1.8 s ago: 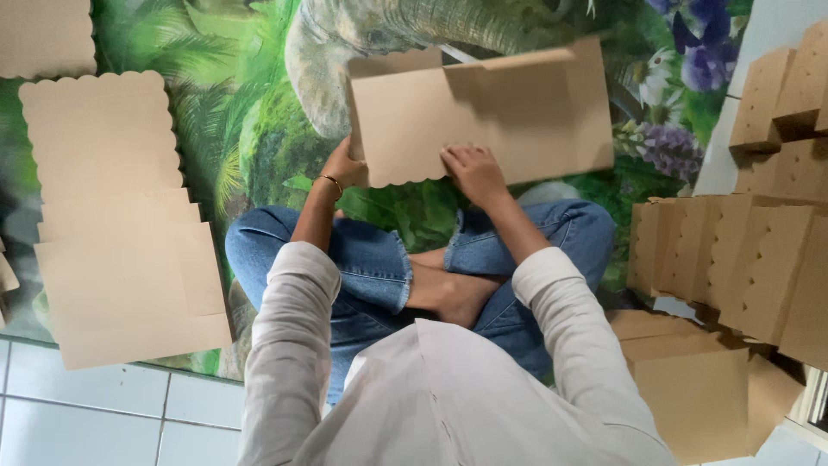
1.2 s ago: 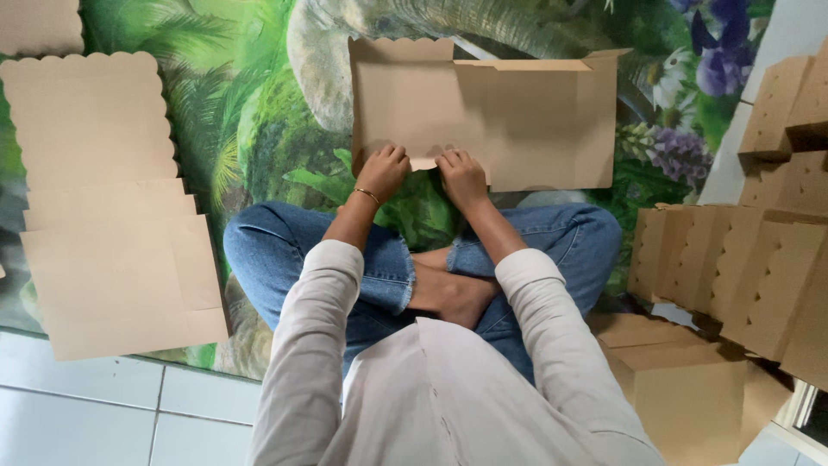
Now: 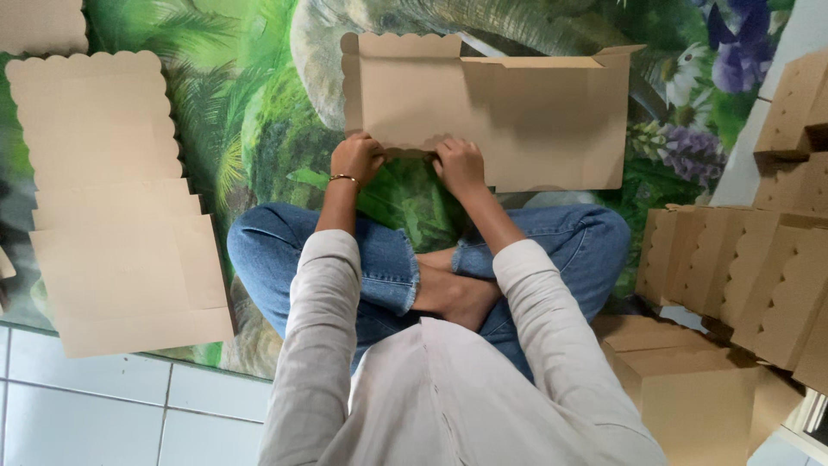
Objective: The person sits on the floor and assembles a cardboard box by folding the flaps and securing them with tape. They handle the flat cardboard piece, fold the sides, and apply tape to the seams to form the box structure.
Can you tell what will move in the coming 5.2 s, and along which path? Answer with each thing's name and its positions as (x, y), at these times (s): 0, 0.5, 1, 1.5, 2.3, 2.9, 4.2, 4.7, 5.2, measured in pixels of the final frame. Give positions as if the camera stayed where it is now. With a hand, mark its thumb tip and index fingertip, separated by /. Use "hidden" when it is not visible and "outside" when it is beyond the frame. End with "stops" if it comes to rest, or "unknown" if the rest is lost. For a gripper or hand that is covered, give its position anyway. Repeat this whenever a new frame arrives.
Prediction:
brown scalloped cardboard box blank: (484, 110) (483, 111) (485, 106) (487, 106) (484, 106) (485, 104) (375, 104) (374, 97) (375, 96)
left hand: (381, 157)/(379, 156) (382, 144)/(375, 141) (361, 160)/(335, 137) (424, 159)/(433, 152) (469, 159)/(468, 158) (477, 153)/(460, 146) (412, 163)/(414, 162) (398, 147)/(389, 145) (408, 149)/(389, 135)
right hand: (436, 158)/(439, 154) (409, 156)/(436, 148) (451, 149)/(476, 144) (481, 182)/(482, 156) (487, 163)/(489, 155) (491, 148)/(524, 130) (468, 174)/(458, 162) (485, 149)/(508, 129) (460, 153)/(464, 126)

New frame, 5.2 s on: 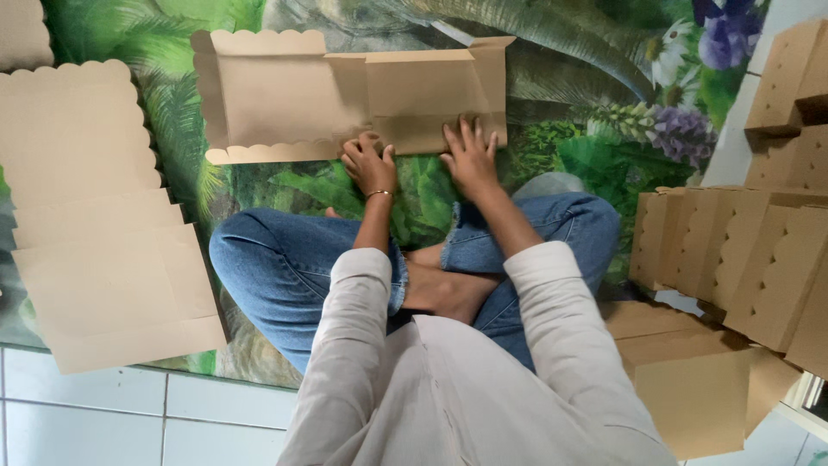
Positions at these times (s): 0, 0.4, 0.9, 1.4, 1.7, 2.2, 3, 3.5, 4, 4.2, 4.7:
brown scalloped cardboard box blank: (353, 100) (356, 101) (357, 104) (359, 103) (363, 104) (361, 106) (440, 81) (439, 83) (441, 78) (425, 70) (425, 72)
left hand: (391, 151)/(371, 138) (435, 165)/(423, 131) (432, 181)/(402, 144) (420, 183)/(395, 147) (471, 187)/(444, 149) (505, 186)/(487, 154) (377, 155)/(360, 144) (430, 213)/(415, 182) (381, 168)/(364, 149) (372, 159)/(365, 148) (418, 187)/(417, 164)
right hand: (443, 153)/(445, 125) (435, 149)/(435, 123) (450, 145)/(459, 118) (498, 145)/(526, 119) (498, 145)/(521, 119) (503, 147)/(542, 102) (435, 222)/(446, 167) (461, 189)/(452, 175) (469, 167)/(475, 159) (472, 151)/(467, 150) (442, 189)/(432, 173)

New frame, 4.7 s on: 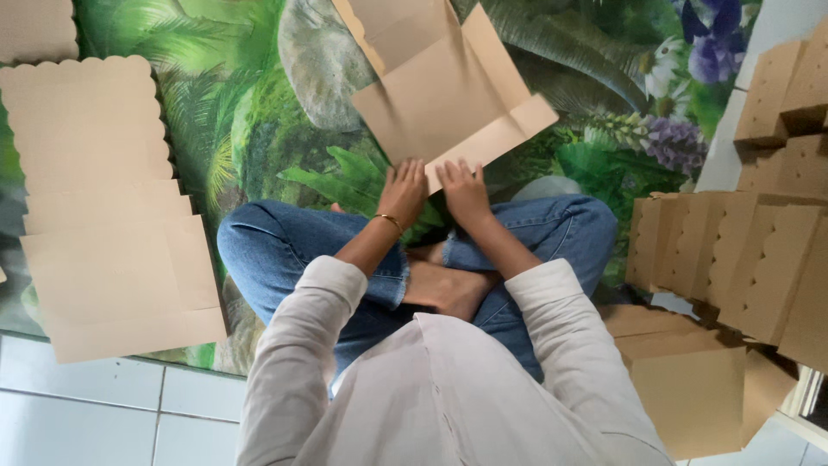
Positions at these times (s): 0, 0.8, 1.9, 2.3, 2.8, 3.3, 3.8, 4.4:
left hand: (423, 182)/(423, 160) (418, 210)/(414, 166) (424, 221)/(419, 169) (426, 222)/(420, 169) (425, 225)/(422, 169) (432, 225)/(423, 171) (419, 211)/(425, 159) (415, 213)/(430, 165)
right hand: (446, 184)/(437, 168) (429, 192)/(432, 171) (425, 175)/(432, 174) (427, 178)/(433, 180) (434, 179)/(438, 183) (434, 178)/(438, 183) (434, 187)/(439, 180) (435, 188)/(440, 177)

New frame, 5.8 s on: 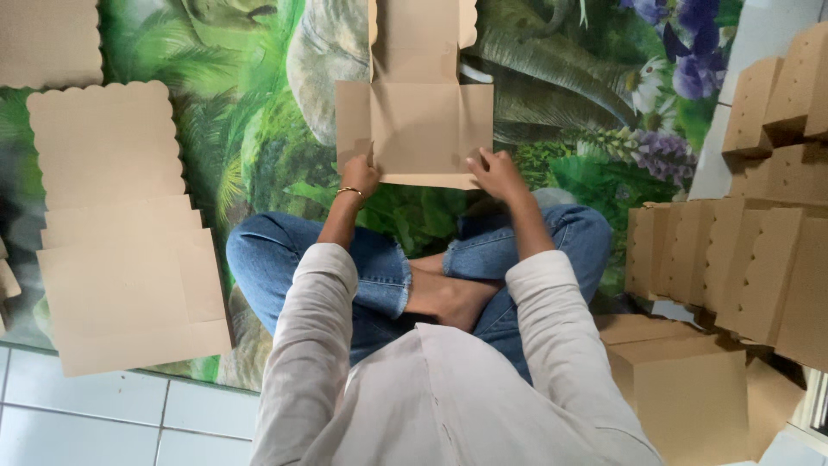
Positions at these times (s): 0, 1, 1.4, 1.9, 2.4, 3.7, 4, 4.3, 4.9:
brown scalloped cardboard box blank: (415, 85) (407, 108) (407, 108) (408, 107) (413, 109) stops
left hand: (370, 168)/(369, 168) (370, 191)/(362, 195) (454, 217)/(445, 198) (456, 201)/(452, 196) (454, 199)/(449, 195) (443, 202)/(439, 199) (441, 196)/(443, 194) stops
right hand: (467, 161)/(482, 151) (454, 189)/(461, 204) (448, 184)/(457, 200) (468, 189)/(472, 192) (459, 193)/(464, 200) (454, 194)/(454, 195) stops

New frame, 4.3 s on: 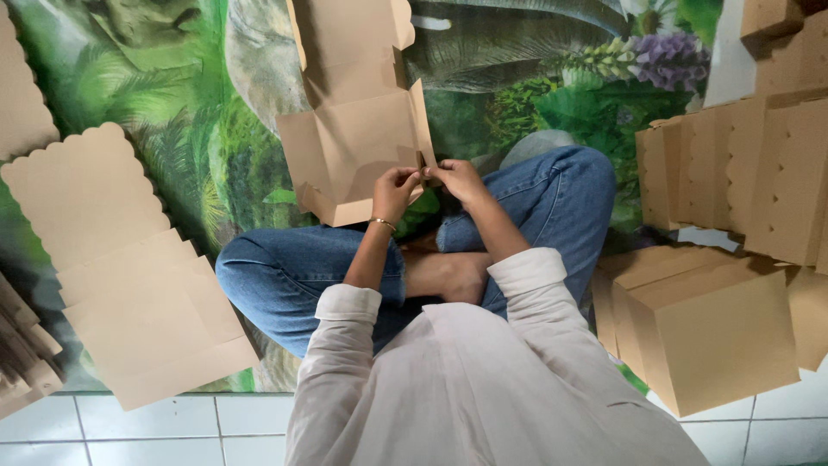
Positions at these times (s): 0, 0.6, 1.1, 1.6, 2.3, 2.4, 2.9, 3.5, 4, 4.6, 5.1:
brown scalloped cardboard box blank: (358, 93) (360, 94) (361, 98) (360, 99) (358, 102) (357, 102) (349, 102) (373, 95) (387, 91) (385, 95) (390, 91)
left hand: (419, 174)/(416, 170) (420, 172)/(416, 171) (426, 177)/(424, 172) (429, 173)/(427, 170) (438, 173)/(437, 171) (433, 171)/(434, 167) (397, 180)/(389, 158) (370, 205)/(359, 196) (379, 194)/(361, 190) (374, 197)/(359, 194) (369, 198)/(358, 194)
right hand: (424, 169)/(427, 171) (429, 168)/(433, 172) (433, 170)/(435, 168) (436, 172)/(437, 169) (431, 168)/(433, 171) (432, 164)/(435, 170) (428, 170)/(436, 171) (373, 223)/(387, 224) (384, 203)/(400, 210) stops

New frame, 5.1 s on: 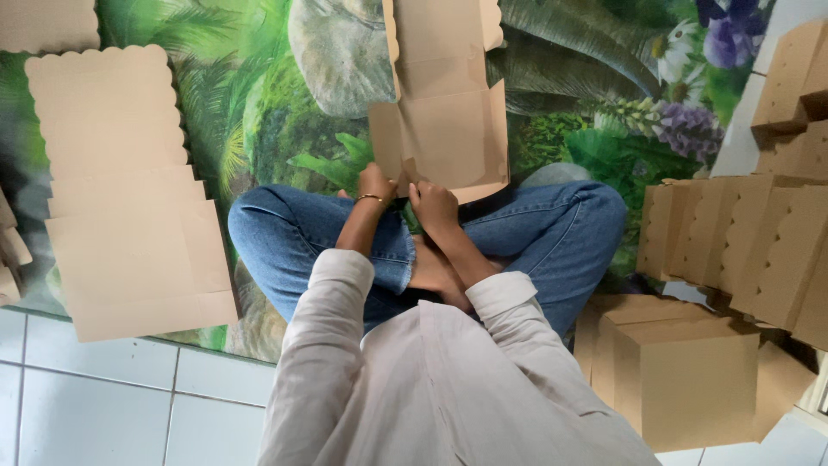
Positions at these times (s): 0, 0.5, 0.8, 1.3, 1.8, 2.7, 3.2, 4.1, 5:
left hand: (393, 183)/(383, 177) (398, 179)/(395, 183) (406, 177)/(401, 178) (412, 183)/(408, 186) (401, 194)/(395, 202) (408, 191)/(397, 182) (402, 188)/(395, 183) (408, 197)/(404, 197) (415, 191)/(407, 196)
right hand: (411, 186)/(422, 197) (416, 183)/(427, 193) (411, 184)/(422, 188) (413, 185)/(418, 192) (416, 175)/(408, 174) (414, 181)/(406, 176) (415, 178)/(408, 173) stops

